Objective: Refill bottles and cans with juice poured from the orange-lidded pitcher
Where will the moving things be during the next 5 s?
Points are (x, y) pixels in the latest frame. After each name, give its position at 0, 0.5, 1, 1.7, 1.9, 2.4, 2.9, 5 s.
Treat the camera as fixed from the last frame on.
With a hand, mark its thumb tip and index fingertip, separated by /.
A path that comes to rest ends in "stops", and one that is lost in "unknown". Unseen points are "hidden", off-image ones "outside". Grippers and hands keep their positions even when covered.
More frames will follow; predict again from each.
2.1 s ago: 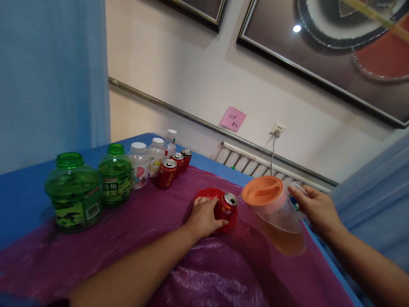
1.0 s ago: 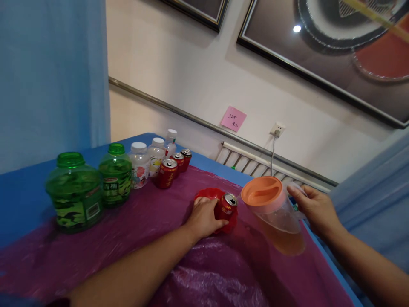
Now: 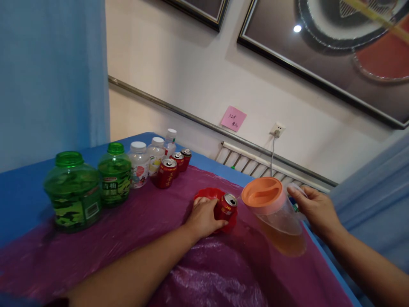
orange-lidded pitcher: (273, 215) (273, 215) (272, 215) (268, 217) (266, 214) (264, 206) (268, 207) (268, 207)
red drink can: (226, 207) (226, 208) (226, 208) (226, 207) (226, 207) (223, 203) (221, 204) (307, 219)
left hand: (227, 225)/(221, 209) (227, 225)/(220, 209) (227, 225)/(220, 209) (226, 224)/(219, 208) (226, 222)/(219, 206) (225, 216)/(221, 198) (224, 215)/(219, 196) (226, 209)/(229, 199)
right hand: (287, 187)/(299, 203) (286, 187)/(301, 204) (285, 188)/(299, 204) (283, 191)/(293, 206) (289, 192)/(294, 207) (296, 196)/(291, 212) unknown

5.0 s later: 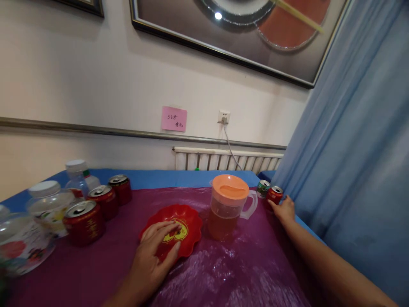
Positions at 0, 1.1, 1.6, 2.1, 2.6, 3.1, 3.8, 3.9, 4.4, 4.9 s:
red drink can: (84, 223) (78, 238) (79, 232) (156, 274) (191, 266) (187, 254) (175, 232) (174, 229) stops
left hand: (177, 243)/(179, 227) (169, 243)/(172, 232) unknown
right hand: (271, 198)/(282, 194) (52, 247)/(86, 214) (53, 242)/(82, 219) (173, 264)/(178, 234) (194, 270)/(201, 230) (187, 272)/(194, 234) (210, 252)/(209, 229) (223, 245)/(222, 224) (259, 199)/(257, 199) (245, 190)/(253, 203)

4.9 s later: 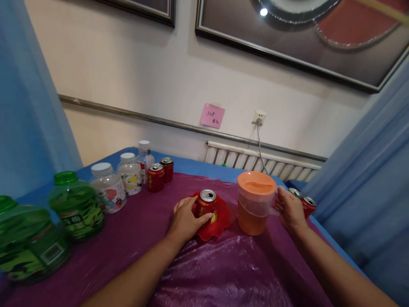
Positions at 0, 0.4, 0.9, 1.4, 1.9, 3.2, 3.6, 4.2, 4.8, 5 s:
orange-lidded pitcher: (255, 203) (260, 208) (256, 209) stops
red drink can: (205, 206) (208, 208) (209, 211) stops
left hand: (208, 214)/(201, 197) (210, 218)/(203, 200) (212, 223)/(205, 204) (213, 224)/(206, 204) stops
right hand: (280, 187)/(284, 201) (276, 181)/(284, 194) (265, 179)/(281, 192) (259, 180)/(275, 191) (256, 181)/(274, 191) (256, 178)/(275, 189) stops

